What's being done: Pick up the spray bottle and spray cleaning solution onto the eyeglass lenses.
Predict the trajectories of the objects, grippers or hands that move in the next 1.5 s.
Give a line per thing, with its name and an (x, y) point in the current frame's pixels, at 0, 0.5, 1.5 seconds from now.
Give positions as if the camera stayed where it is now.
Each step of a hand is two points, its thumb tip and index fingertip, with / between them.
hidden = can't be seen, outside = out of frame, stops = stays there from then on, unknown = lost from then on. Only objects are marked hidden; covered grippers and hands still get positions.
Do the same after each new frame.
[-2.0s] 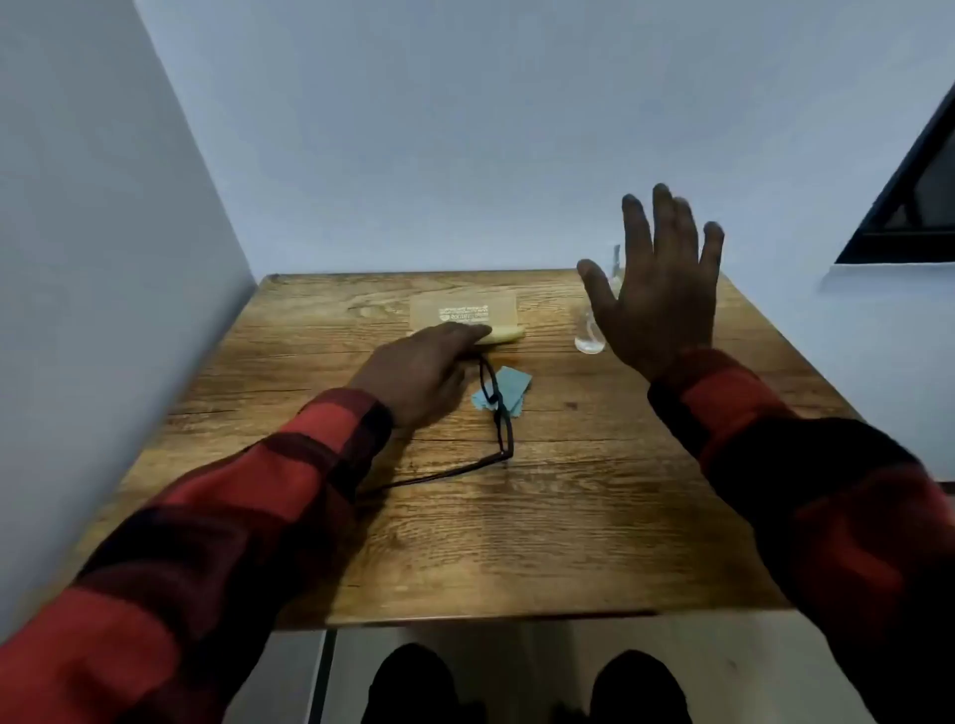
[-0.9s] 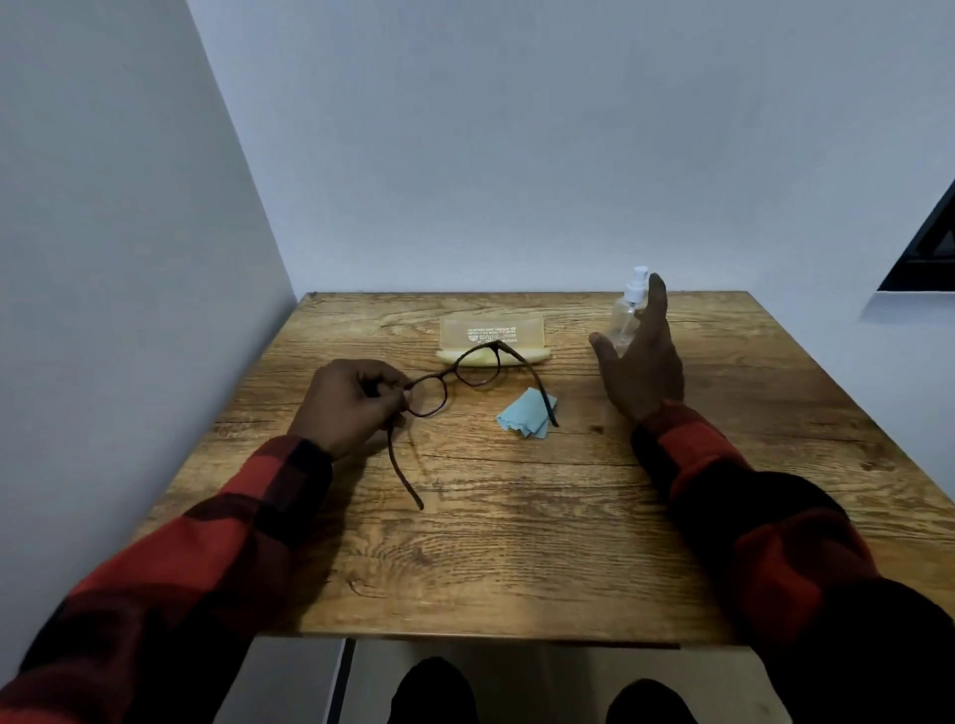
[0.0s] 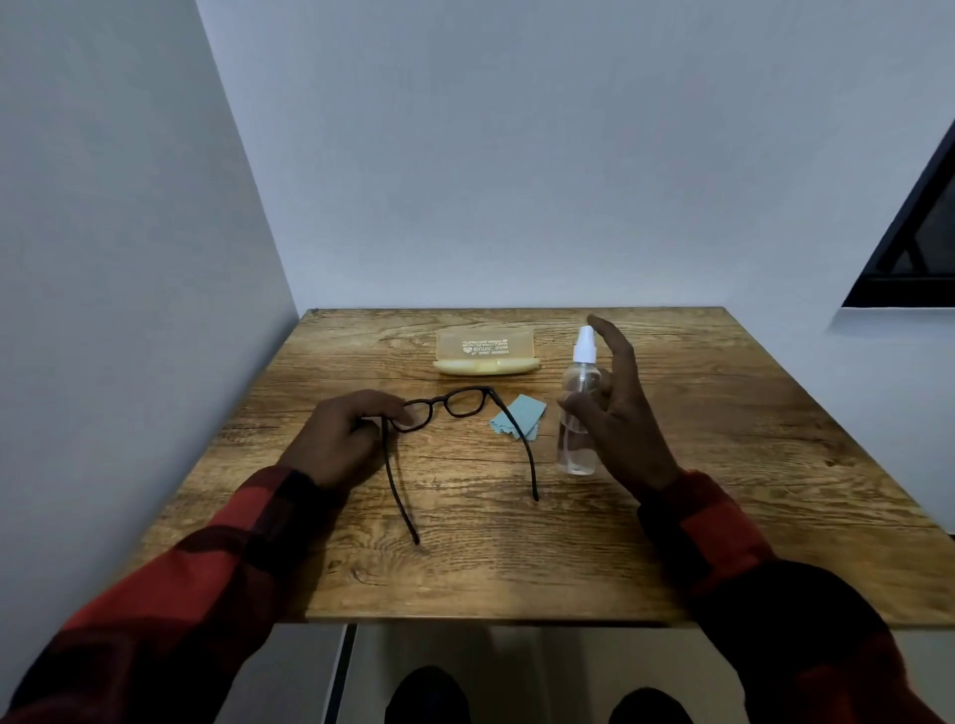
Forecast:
clear spray bottle with white nozzle: (580, 406) (579, 423) (530, 463)
left hand: (382, 425)/(408, 423) (391, 418)/(394, 411) (433, 396)/(443, 396)
right hand: (568, 391)/(593, 315) (564, 392)/(584, 321) (499, 429)/(511, 345)

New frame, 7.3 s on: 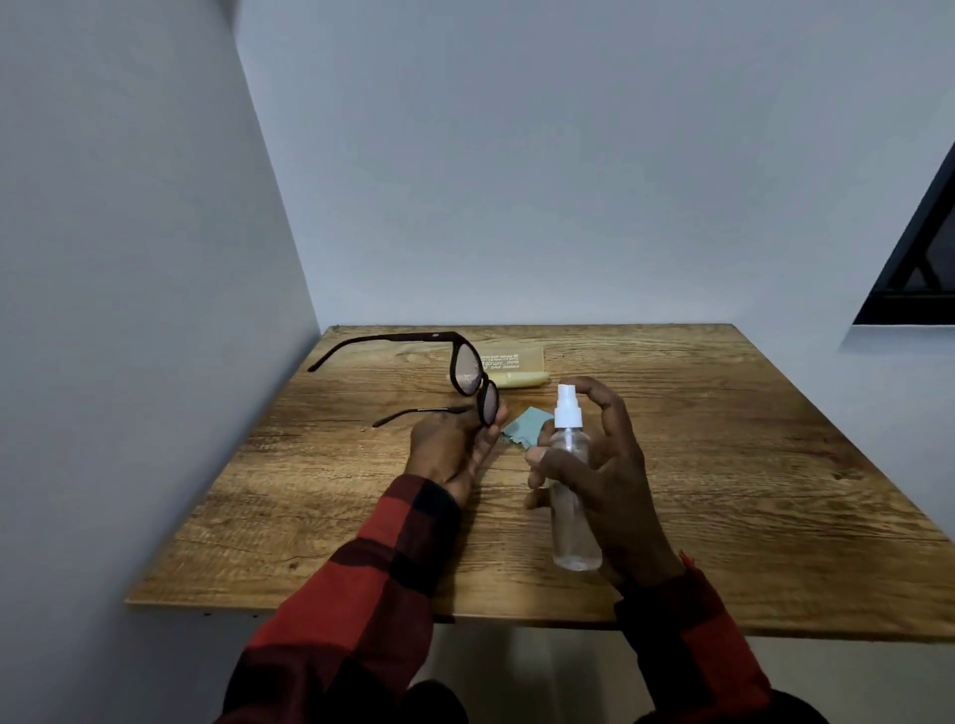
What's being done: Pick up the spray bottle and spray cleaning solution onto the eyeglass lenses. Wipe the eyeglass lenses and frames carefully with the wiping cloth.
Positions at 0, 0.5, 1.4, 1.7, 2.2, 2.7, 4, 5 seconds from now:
black-framed eyeglasses: (482, 382) (497, 404) (525, 409) (526, 412) (522, 416) (480, 402) (478, 387) (474, 380)
clear spray bottle with white nozzle: (571, 481) (570, 475) (587, 464) (555, 480) (543, 486) (621, 469) (617, 380) (617, 380)
left hand: (492, 416)/(498, 408) (444, 394)/(438, 389) (479, 407)/(469, 397) (481, 410)/(473, 399) (478, 414)/(471, 404) (431, 398)/(423, 392) (432, 384)/(422, 380) (429, 385)/(418, 386)
right hand: (529, 459)/(561, 381) (537, 460)/(553, 391) (566, 454)/(576, 400) (531, 468)/(537, 407) (519, 478)/(528, 421) (595, 463)/(626, 404) (608, 376)/(642, 342) (518, 417)/(522, 407)

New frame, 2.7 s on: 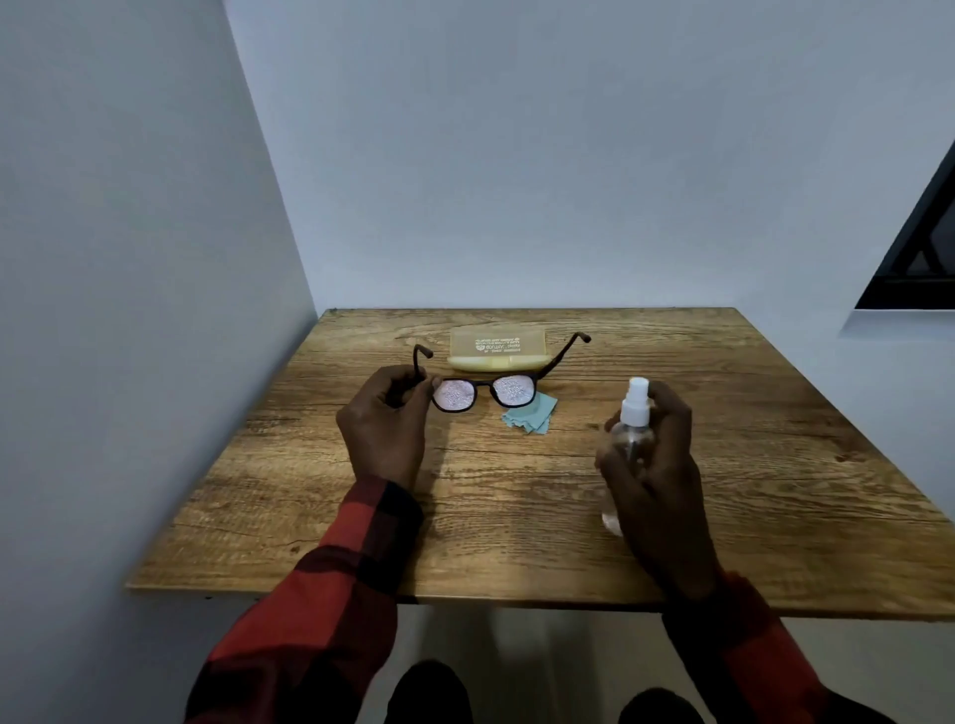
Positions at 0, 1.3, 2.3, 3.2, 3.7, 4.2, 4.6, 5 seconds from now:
black-framed eyeglasses: (483, 385) (480, 370) (476, 364) (491, 388) (480, 383) (488, 378) stops
clear spray bottle with white nozzle: (628, 452) (622, 363) stops
light blue wiping cloth: (531, 415) (531, 415) (517, 400) (533, 382) (494, 388) (512, 373) (519, 380) (504, 383)
right hand: (601, 446)/(634, 386) (614, 359)/(649, 324) (521, 401)/(526, 391) (534, 385)/(530, 369) (516, 399)/(498, 382) (528, 381)/(523, 367) (532, 393)/(533, 391) (521, 393)/(507, 378)

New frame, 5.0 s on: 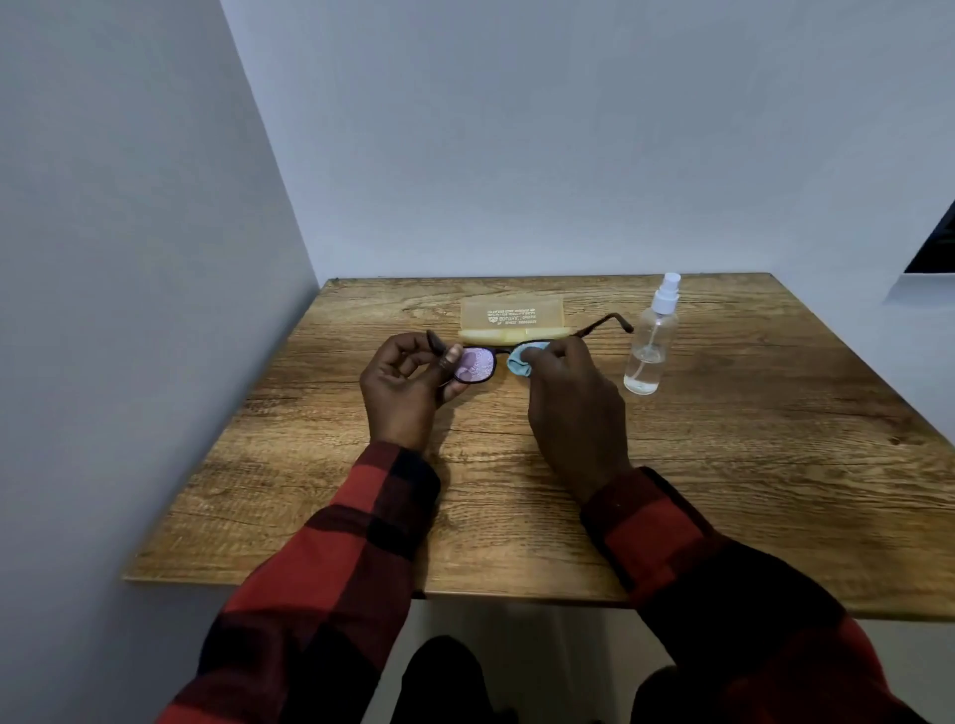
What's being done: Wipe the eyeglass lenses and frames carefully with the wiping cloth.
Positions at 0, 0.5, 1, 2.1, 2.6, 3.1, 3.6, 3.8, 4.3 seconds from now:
black-framed eyeglasses: (501, 352) (567, 360) (557, 353) (496, 364) (576, 379) (592, 378) (581, 381) (574, 376) (561, 369)
light blue wiping cloth: (522, 360) (488, 363) (489, 368) (504, 347) (471, 354) (479, 369) (473, 374) (466, 373) (447, 366)
left hand: (457, 355)/(438, 353) (476, 360)/(464, 352) (464, 346)/(456, 338) (474, 355)/(464, 350) (478, 372)/(470, 337) (484, 376)/(464, 332) (472, 380)/(461, 330) (478, 379)/(461, 331) (479, 376)/(478, 357)
right hand: (539, 370)/(525, 353) (500, 366)/(491, 354) (517, 382)/(495, 364) (523, 344)/(508, 327) (488, 353)/(473, 341) (497, 354)/(468, 343) (475, 360)/(454, 347) (475, 361)/(450, 347) (467, 353)/(439, 332)

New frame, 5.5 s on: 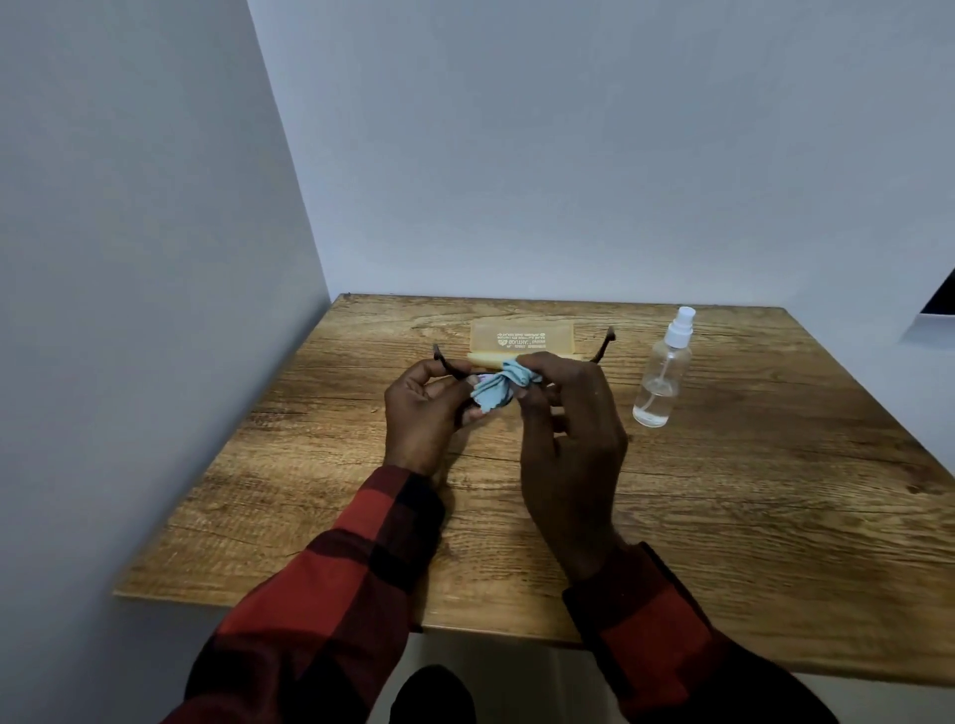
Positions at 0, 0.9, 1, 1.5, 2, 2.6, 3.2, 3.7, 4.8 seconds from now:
black-framed eyeglasses: (472, 384) (522, 382) (524, 384) (526, 387) (525, 392) (519, 391) (516, 397) (519, 369) (495, 378)
light blue wiping cloth: (503, 384) (576, 369) (577, 369) (590, 361) (610, 351) (629, 335) (654, 310) (582, 352) (518, 391)
left hand: (474, 388)/(470, 376) (475, 393)/(468, 384) (478, 396)/(474, 387) (482, 402)/(476, 376) (483, 404)/(477, 372) (479, 402)/(470, 361) (477, 406)/(468, 364) (478, 380)/(458, 351) (465, 343)/(460, 319)
right hand: (536, 383)/(529, 361) (585, 368)/(599, 358) (585, 370)/(611, 353) (591, 363)/(637, 339) (608, 348)/(666, 340) (633, 335)/(693, 329) (661, 312)/(716, 304) (577, 360)/(584, 340) (514, 363)/(495, 357)

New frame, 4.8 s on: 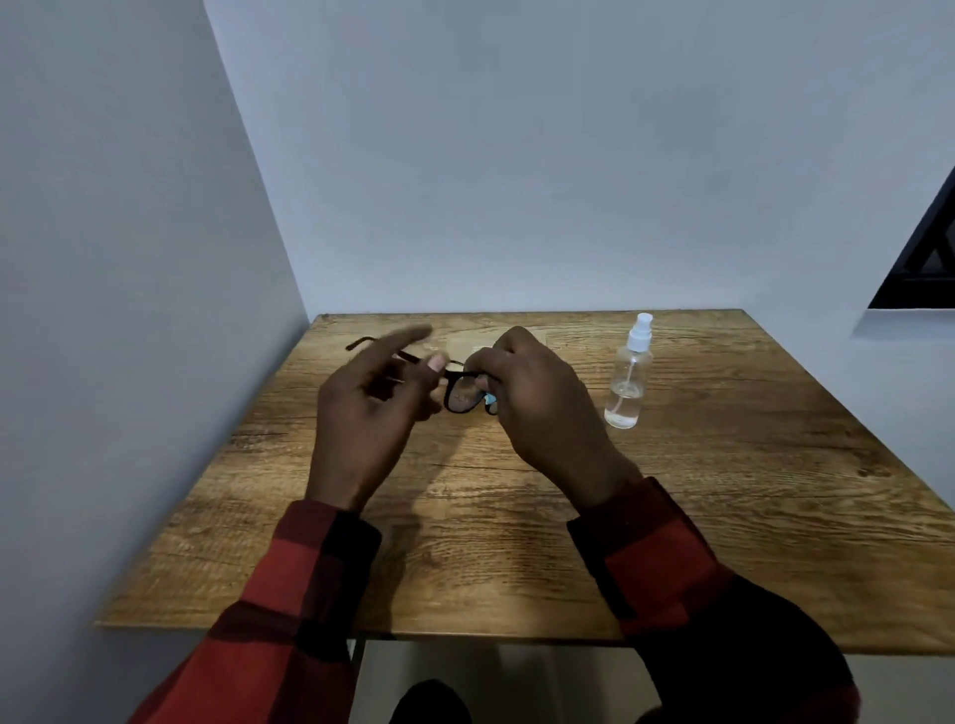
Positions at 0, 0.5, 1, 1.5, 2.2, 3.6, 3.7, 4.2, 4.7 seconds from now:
black-framed eyeglasses: (467, 388) (457, 386) (448, 374) (498, 346) (492, 350) (487, 363) (488, 360) (485, 367) (505, 357)
light blue wiping cloth: (489, 400) (471, 366) (453, 377) (468, 372) (471, 361) (517, 381) (534, 369) (501, 355) (465, 390)
left hand: (436, 356)/(430, 333) (423, 378)/(430, 379) (415, 365)/(430, 371) (426, 363)/(443, 374) (423, 366)/(442, 381) (418, 365)/(436, 382) (418, 366)/(436, 383) (428, 363)/(446, 380) (436, 366)/(449, 375)
right hand: (485, 373)/(467, 368) (477, 369)/(459, 343) (477, 379)/(462, 353) (491, 373)/(483, 355) (497, 373)/(492, 350) (539, 382)/(535, 360) (554, 369)/(552, 346) (525, 350)/(519, 331) (481, 395)/(478, 376)

